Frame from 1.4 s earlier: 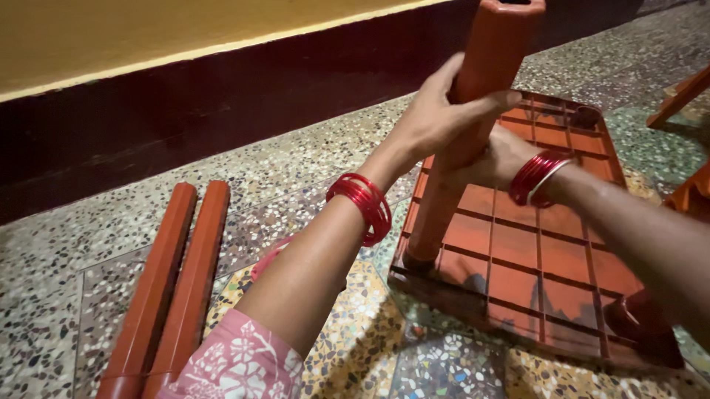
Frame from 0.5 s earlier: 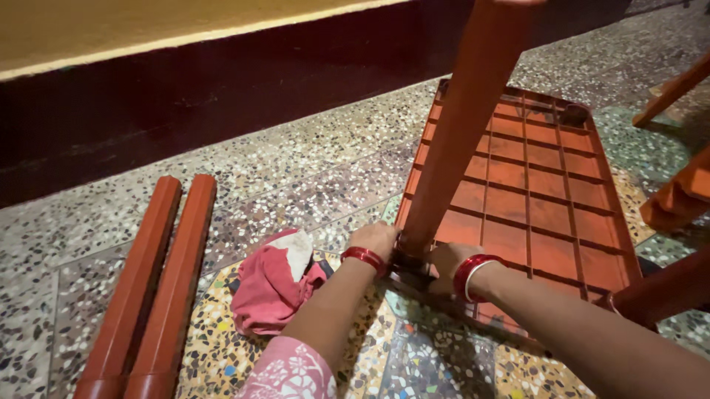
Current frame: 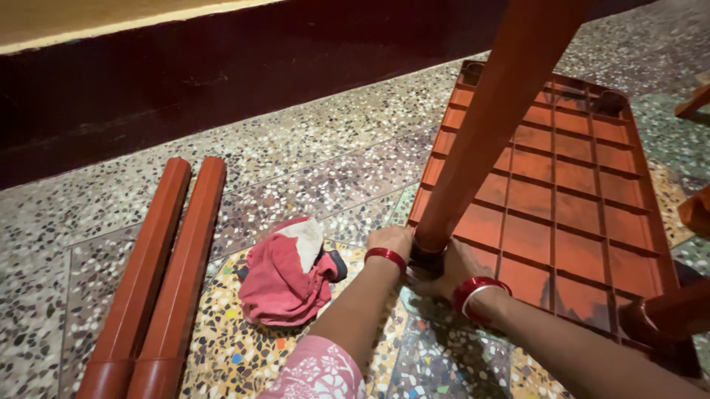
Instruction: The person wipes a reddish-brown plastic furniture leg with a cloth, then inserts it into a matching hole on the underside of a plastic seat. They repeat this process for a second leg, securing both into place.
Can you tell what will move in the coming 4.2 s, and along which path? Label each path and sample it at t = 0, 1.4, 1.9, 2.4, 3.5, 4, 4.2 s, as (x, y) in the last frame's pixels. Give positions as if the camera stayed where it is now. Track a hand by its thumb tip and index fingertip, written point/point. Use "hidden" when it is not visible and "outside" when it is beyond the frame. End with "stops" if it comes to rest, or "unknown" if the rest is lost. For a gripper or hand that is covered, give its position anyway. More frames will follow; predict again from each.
reddish-brown plastic leg: (183, 277) (183, 277) (183, 277) (183, 277) (170, 267) (212, 248) (252, 191)
pink and white cloth: (288, 274) (288, 274) (285, 292) (277, 275) (236, 282) (243, 289) (243, 273)
left hand: (403, 238)/(406, 241) (365, 236)/(365, 227) (294, 251)/(283, 206) (322, 185)/(321, 186) (203, 274)/(162, 258) (228, 258)/(183, 251) (257, 231)/(227, 209)
right hand: (430, 308)/(443, 257) (419, 312)/(432, 298) (367, 268)/(369, 238) (331, 232)/(335, 226) (328, 251)/(324, 216) (320, 249)/(318, 213) (294, 193)/(320, 167)

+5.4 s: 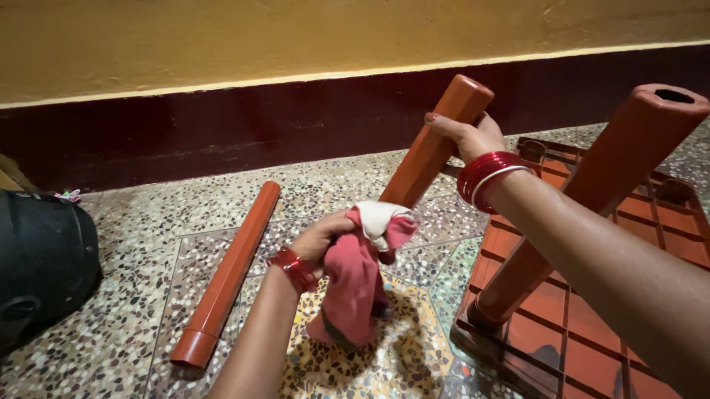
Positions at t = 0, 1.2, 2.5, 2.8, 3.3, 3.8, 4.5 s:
reddish-brown plastic leg: (405, 188) (396, 207) (411, 187) (411, 193) (389, 215) (398, 212) (395, 217)
pink and white cloth: (357, 272) (424, 200) (408, 250) (421, 231) (395, 242) (416, 240) (400, 254)
left hand: (356, 220)/(369, 214) (418, 154)/(417, 130) (378, 150)/(405, 158) (410, 62)/(432, 53) (398, 82)/(415, 75) (382, 94)/(419, 97) (391, 132)/(414, 139)
right hand: (427, 113)/(440, 104) (432, 78)/(423, 83) (425, 104)/(408, 68) (426, 39)/outside (365, 106)/(373, 61) (375, 90)/(391, 47) (377, 105)/(376, 77)

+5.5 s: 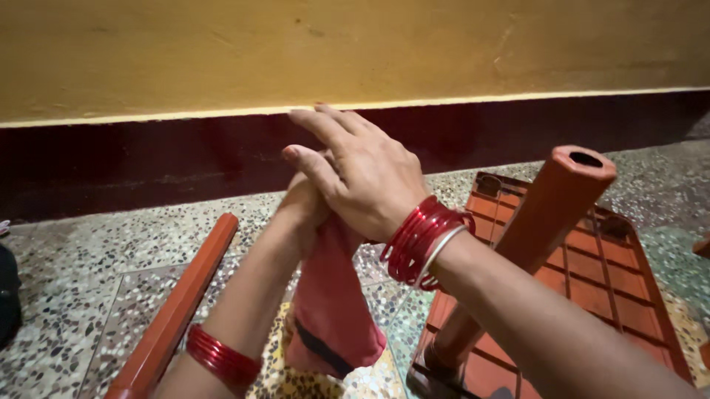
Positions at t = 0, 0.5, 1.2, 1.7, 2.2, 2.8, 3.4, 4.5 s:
reddish-brown plastic leg: (333, 255) (343, 252) (349, 251) (351, 243) (356, 235) (342, 246) (346, 246) (343, 255)
pink and white cloth: (331, 294) (334, 319) (357, 293) (341, 331) (350, 286) (337, 319) (337, 344) (329, 369)
left hand: (342, 142)/(367, 152) (322, 194)/(348, 208) (336, 149)/(365, 167) (316, 232)/(340, 246) (348, 184)/(372, 184) (316, 243)/(334, 241) (289, 282)/(304, 286) (292, 278)/(310, 291)
right hand: (291, 152)/(298, 104) (352, 157)/(355, 130) (343, 98)/(345, 80) (359, 154)/(339, 124) (362, 125)/(344, 121) (361, 169)/(343, 152) (347, 133)/(343, 130) (363, 139)/(361, 130)

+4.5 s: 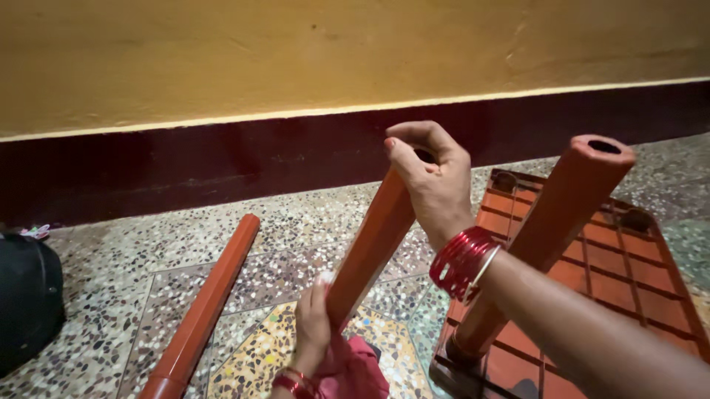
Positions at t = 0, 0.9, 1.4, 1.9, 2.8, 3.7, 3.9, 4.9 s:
reddish-brown plastic leg: (368, 255) (384, 237) (379, 240) (385, 246) (382, 214) (357, 218) (368, 208) (365, 221)
pink and white cloth: (353, 366) (356, 260) (374, 296) (359, 330) (371, 153) (335, 190) (328, 169) (361, 138)
left hand: (316, 278)/(333, 290) (381, 175)/(389, 165) (377, 185)/(386, 169) (336, 258)/(352, 261) (433, 207)/(380, 143) (319, 162)/(338, 152) (305, 134)/(315, 110) (359, 105)/(362, 114)
right hand: (391, 143)/(389, 134) (402, 134)/(376, 109) (372, 150)/(355, 123) (415, 161)/(373, 135) (389, 107)/(366, 100) (328, 207)/(350, 129) (342, 179)/(354, 121) (358, 184)/(356, 150)

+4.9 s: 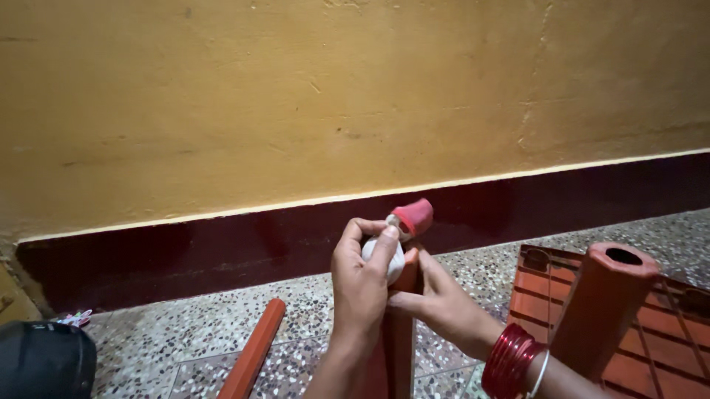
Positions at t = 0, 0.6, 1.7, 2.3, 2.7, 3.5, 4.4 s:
reddish-brown plastic leg: (397, 338) (405, 343) (444, 320) (446, 301) (452, 305) (479, 242) (432, 249)
pink and white cloth: (390, 255) (390, 265) (407, 350) (396, 386) outside outside outside
left hand: (388, 226)/(390, 232) (366, 253)/(382, 263) (447, 389)/(410, 345) outside/(426, 377) outside/(405, 378) outside/(401, 376) (378, 397)/(405, 390)
right hand: (389, 298)/(385, 258) (390, 268)/(396, 226) (430, 276)/(443, 267) (420, 331)/(414, 329) (438, 291)/(434, 292) (434, 272)/(433, 262) (389, 317)/(399, 295)

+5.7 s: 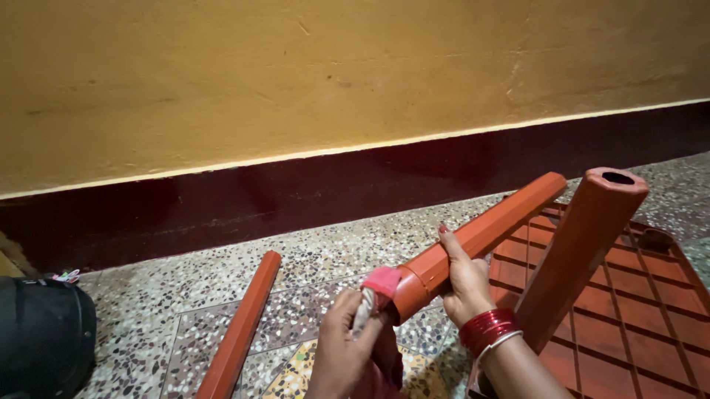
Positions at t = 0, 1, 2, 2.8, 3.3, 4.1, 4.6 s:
reddish-brown plastic leg: (472, 242) (457, 226) (426, 226) (429, 185) (435, 171) (407, 219) (431, 221)
pink and white cloth: (379, 327) (401, 374) outside outside (353, 387) stops
reddish-brown ribbed plastic seat: (599, 310) (599, 310) (599, 310) (599, 310) (599, 310) (599, 310) (596, 328)
left hand: (380, 323)/(381, 311) (401, 315)/(403, 304) (400, 327)/(412, 340) (389, 337)/(391, 330) (399, 343)/(380, 289) (441, 336)/(418, 306) (455, 340)/(430, 307)
right hand: (446, 230)/(446, 235) (436, 230)/(436, 227) (408, 250)/(393, 241) (392, 264)/(400, 230) (391, 284)/(410, 237) (438, 327)/(439, 307) (517, 366)/(523, 353)

